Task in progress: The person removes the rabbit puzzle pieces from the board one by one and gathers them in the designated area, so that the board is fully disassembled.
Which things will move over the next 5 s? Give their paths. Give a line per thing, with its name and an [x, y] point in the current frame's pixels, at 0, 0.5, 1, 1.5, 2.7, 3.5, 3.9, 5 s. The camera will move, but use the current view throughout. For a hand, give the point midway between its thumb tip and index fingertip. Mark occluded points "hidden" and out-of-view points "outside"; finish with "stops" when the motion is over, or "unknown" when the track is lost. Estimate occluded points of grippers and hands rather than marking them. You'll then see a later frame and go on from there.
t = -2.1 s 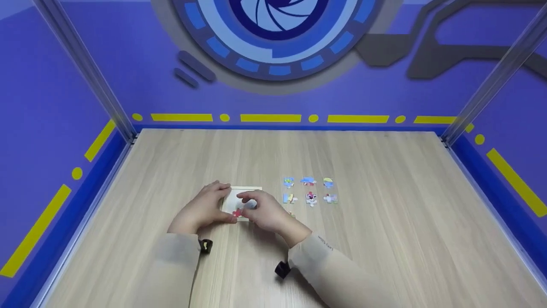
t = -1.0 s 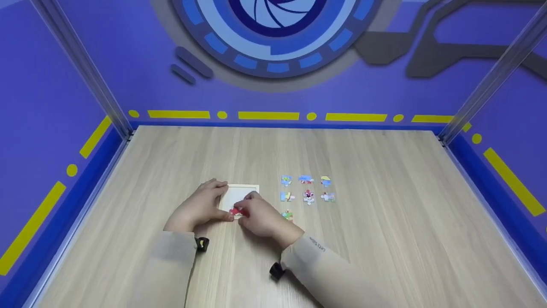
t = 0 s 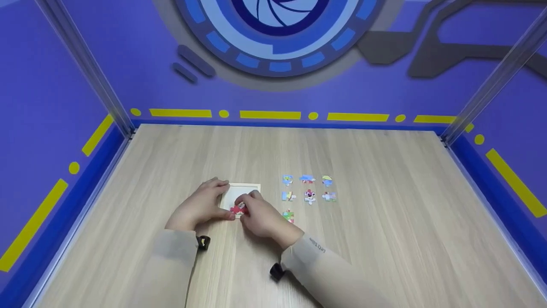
red puzzle piece: [238, 210] [239, 210] [240, 210] [241, 211] [294, 209] [310, 209] [311, 213] [310, 214]
right hand: [243, 213] [243, 213] [243, 211] [247, 214] [299, 213] [315, 213] [314, 218] [316, 218]

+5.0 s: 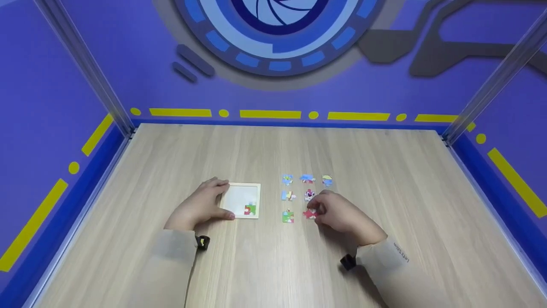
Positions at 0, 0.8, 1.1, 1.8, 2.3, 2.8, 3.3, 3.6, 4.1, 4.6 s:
right hand: [316, 218] [291, 203] [265, 197] [246, 203] [246, 211] [248, 214] stops

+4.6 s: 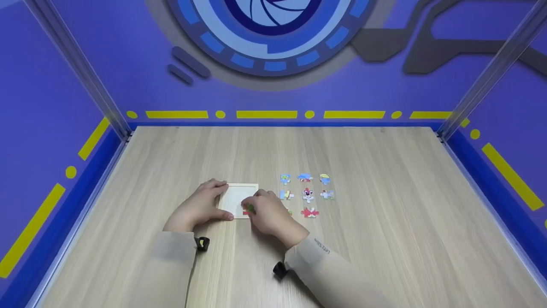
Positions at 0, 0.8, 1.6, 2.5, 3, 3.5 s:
green and red puzzle piece: [249, 210] [248, 209] [276, 207] [325, 211] [332, 216] [333, 215]
right hand: [249, 213] [247, 210] [274, 209] [325, 215] [331, 220] [331, 219]

